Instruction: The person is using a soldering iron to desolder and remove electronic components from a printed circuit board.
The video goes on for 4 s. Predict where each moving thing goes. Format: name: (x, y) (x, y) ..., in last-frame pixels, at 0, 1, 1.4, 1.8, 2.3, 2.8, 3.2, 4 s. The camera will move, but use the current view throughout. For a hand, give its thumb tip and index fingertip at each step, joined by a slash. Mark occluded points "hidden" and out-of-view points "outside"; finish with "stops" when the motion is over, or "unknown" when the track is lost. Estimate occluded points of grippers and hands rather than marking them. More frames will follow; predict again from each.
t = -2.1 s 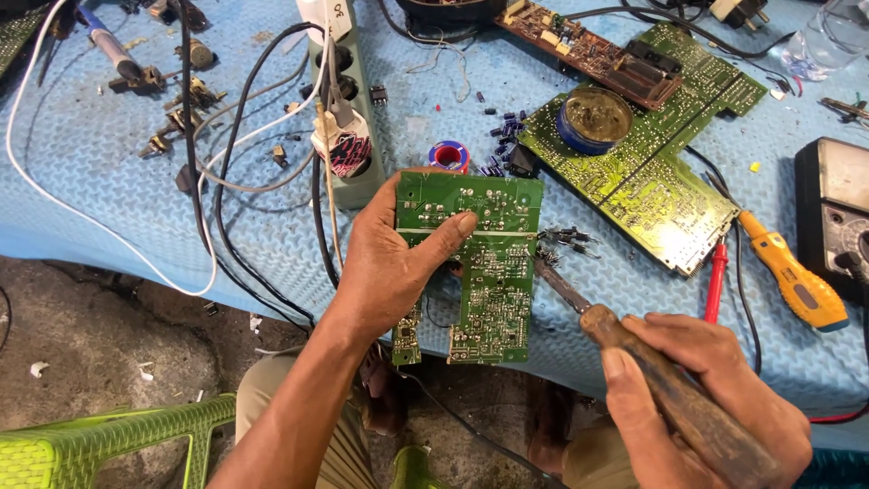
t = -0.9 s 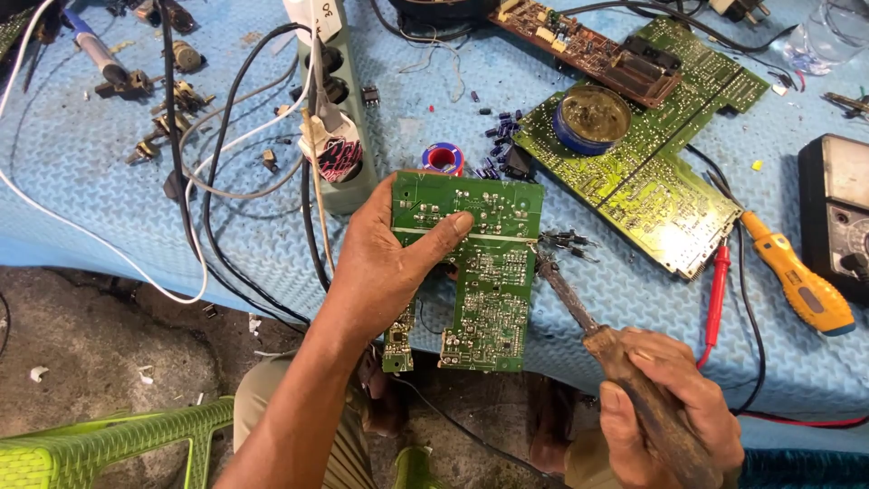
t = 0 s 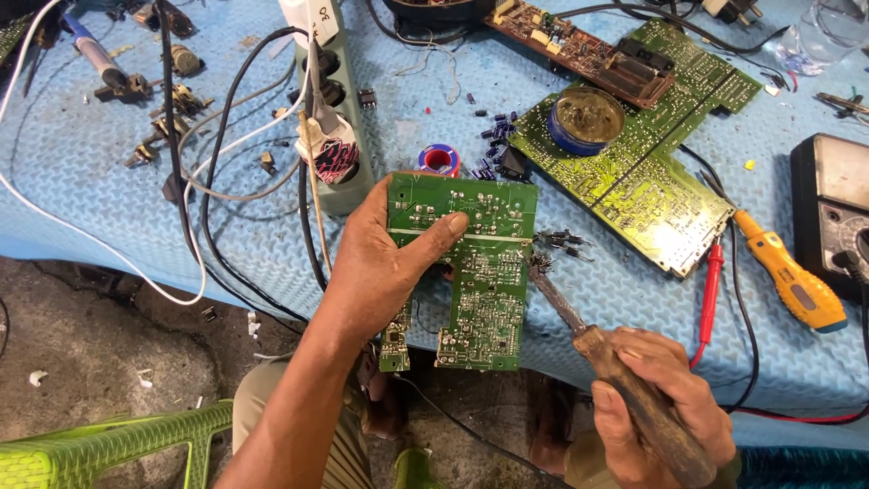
right hand: (600, 390)/(631, 364) (588, 387)/(614, 358) stops

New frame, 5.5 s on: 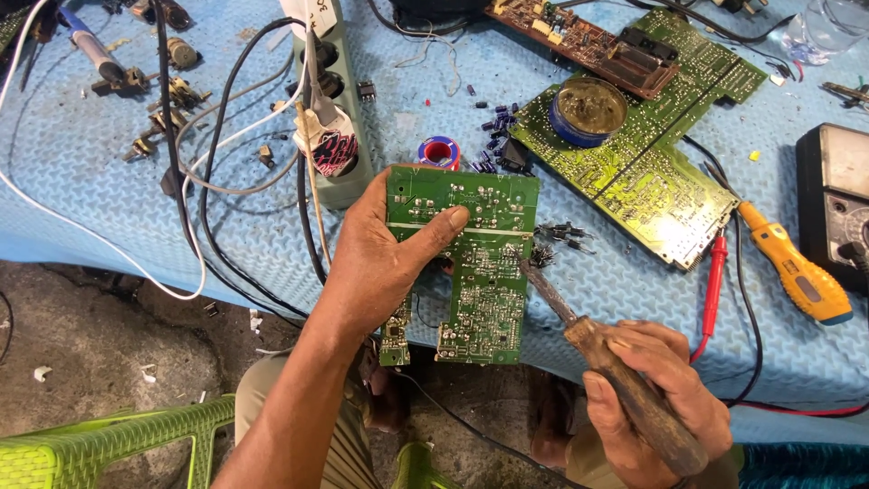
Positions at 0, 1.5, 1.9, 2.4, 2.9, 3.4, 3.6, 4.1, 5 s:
wooden-handled soldering iron: (612, 367) (613, 366) (615, 364) (609, 363) (619, 366) (611, 365) (611, 365) (610, 366) (657, 364)
left hand: (459, 213)/(445, 188) (462, 214)/(447, 188) (462, 212)/(446, 187) (461, 212)/(446, 188) (459, 213)/(446, 186) (461, 213)/(446, 187) (462, 213)/(448, 188) (460, 214)/(447, 187) (459, 216)/(428, 165)
right hand: (591, 383)/(624, 358) (596, 378)/(624, 349) (596, 376)/(624, 347) (591, 377)/(619, 353) (597, 380)/(628, 357) (591, 382)/(622, 357) (591, 383)/(621, 358) (589, 385)/(617, 360) (637, 357)/(653, 329)

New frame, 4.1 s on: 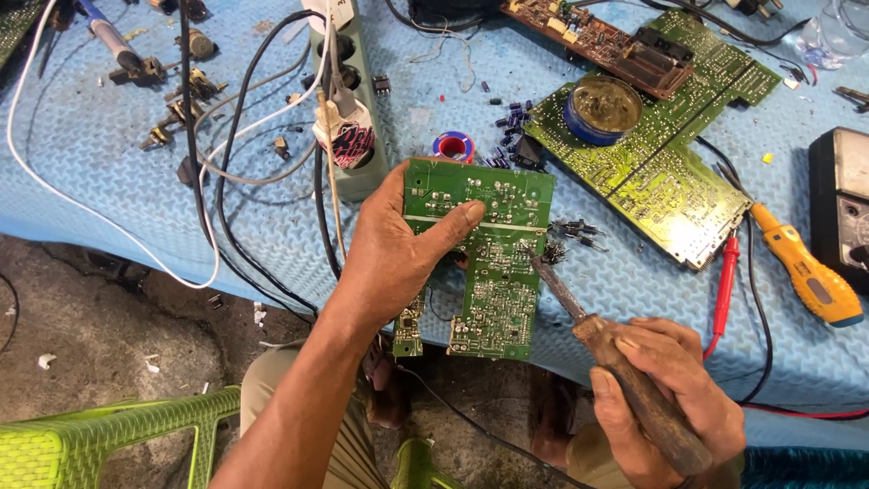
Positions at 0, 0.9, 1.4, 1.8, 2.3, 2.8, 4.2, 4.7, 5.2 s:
wooden-handled soldering iron: (621, 363) (669, 360) (709, 168) (694, 149) (701, 306) (630, 359) (615, 368) (634, 364) (660, 321)
left hand: (476, 208)/(463, 182) (476, 210)/(444, 160) (470, 209)/(451, 164) (472, 207)/(457, 165) (472, 210)/(429, 159) (471, 206)/(460, 172) stops
right hand: (599, 381)/(627, 357) (650, 353)/(666, 327) (683, 160)/(701, 150) (664, 143)/(674, 133) (690, 309)/(714, 280) (609, 372)/(639, 345) (593, 379)/(619, 360) (617, 367)/(636, 345) (610, 306)/(633, 289)

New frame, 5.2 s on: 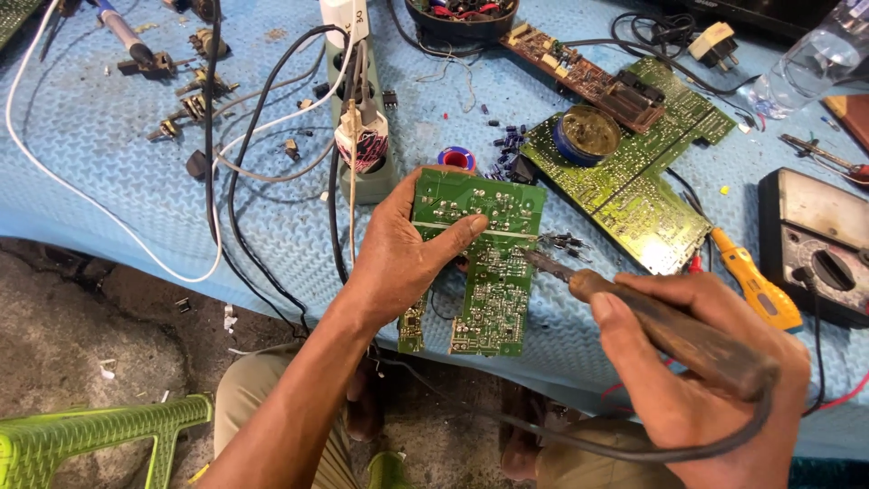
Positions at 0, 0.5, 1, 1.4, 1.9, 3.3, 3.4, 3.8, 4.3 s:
wooden-handled soldering iron: (645, 316) (676, 357) (612, 364) (607, 363) (610, 364) (653, 359) (638, 361) (616, 362) (610, 363)
left hand: (480, 218)/(469, 188) (482, 213)/(459, 173) (483, 212)/(470, 180) (481, 212)/(469, 180) (481, 214)/(468, 187) (481, 215)/(430, 163) (482, 214)/(438, 165) (481, 212)/(466, 176) (481, 212)/(468, 184)
right hand: (603, 303)/(621, 290) (654, 342)/(674, 321) (591, 378)/(621, 360) (585, 372)/(613, 357) (590, 375)/(617, 359) (638, 355)/(661, 337) (620, 364)/(646, 342) (595, 369)/(622, 351) (590, 367)/(614, 350)

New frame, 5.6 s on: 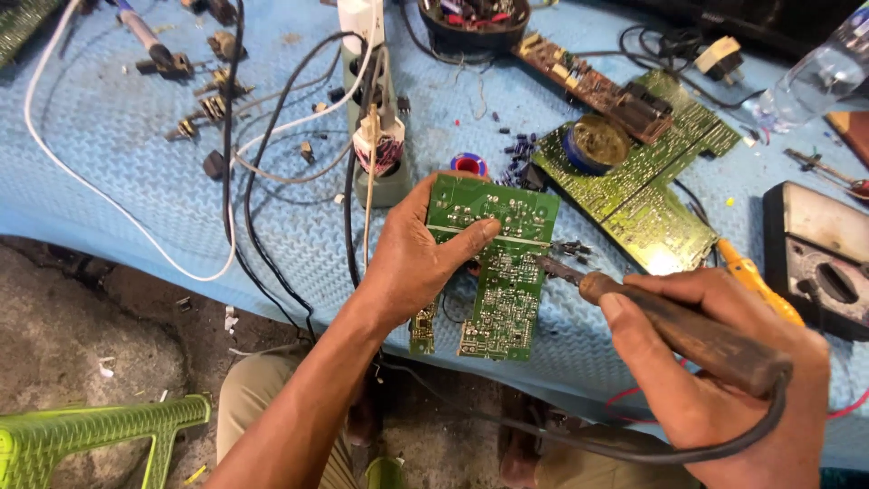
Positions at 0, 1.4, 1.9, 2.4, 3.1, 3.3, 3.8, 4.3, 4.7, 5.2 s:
wooden-handled soldering iron: (654, 318) (624, 375) (626, 372) (625, 368) (622, 365) (622, 367) (631, 374) (626, 377) stops
left hand: (492, 222)/(464, 171) (492, 211)/(476, 182) stops
right hand: (613, 301)/(628, 296) (607, 387)/(633, 367) (610, 384)/(636, 367) (608, 376)/(631, 357) (603, 374)/(627, 355) (604, 376)/(628, 357) (619, 388)/(643, 369) (610, 387)/(632, 368) stops

